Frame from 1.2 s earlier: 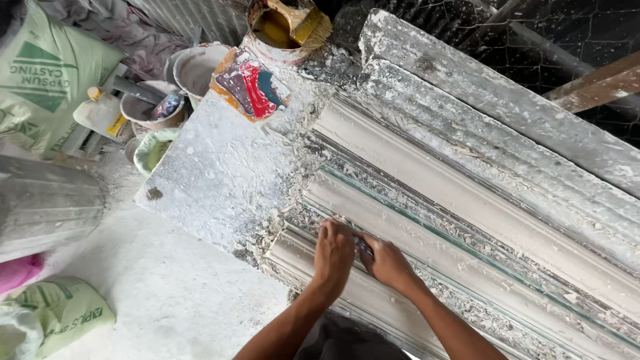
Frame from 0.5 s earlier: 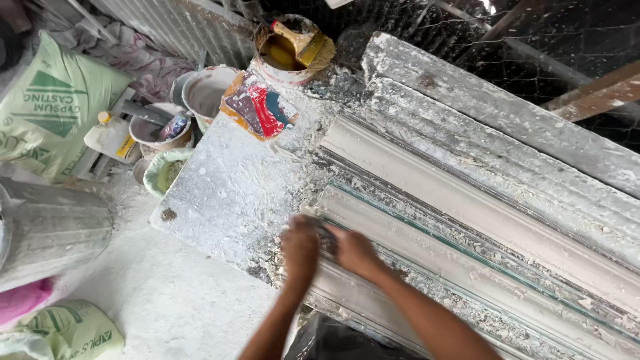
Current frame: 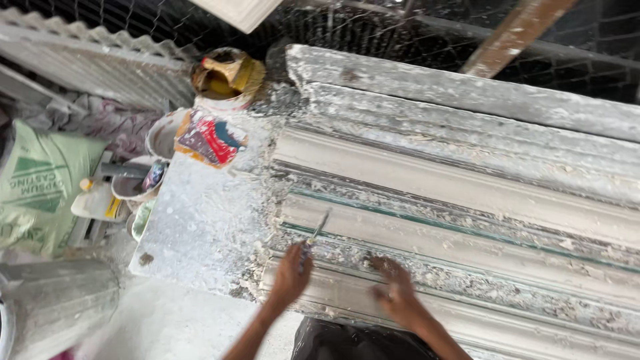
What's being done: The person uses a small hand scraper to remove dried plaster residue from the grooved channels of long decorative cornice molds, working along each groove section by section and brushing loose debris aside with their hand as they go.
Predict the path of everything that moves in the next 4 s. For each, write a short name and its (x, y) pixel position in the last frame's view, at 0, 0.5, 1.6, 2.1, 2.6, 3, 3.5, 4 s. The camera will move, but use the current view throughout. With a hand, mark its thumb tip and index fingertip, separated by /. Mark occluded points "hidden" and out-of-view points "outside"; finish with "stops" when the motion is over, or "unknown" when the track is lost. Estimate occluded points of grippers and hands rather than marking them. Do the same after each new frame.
small metal hand scraper: (314, 236) (300, 228) (322, 233) (365, 245) (457, 268) (465, 268) (483, 274) (495, 282)
left hand: (309, 254)/(307, 244) (291, 233)/(307, 228) (302, 239)/(322, 229) (342, 247)/(363, 240) (427, 266)/(450, 261) (449, 258)/(452, 263) (472, 269)/(471, 267) (474, 281)/(487, 275)
right hand: (371, 287)/(375, 261) (470, 288)/(490, 276) (477, 293)/(499, 283) (477, 294)/(504, 287) (478, 298)/(506, 290) (477, 301)/(495, 291) (473, 301)/(493, 291) (471, 304)/(492, 293)

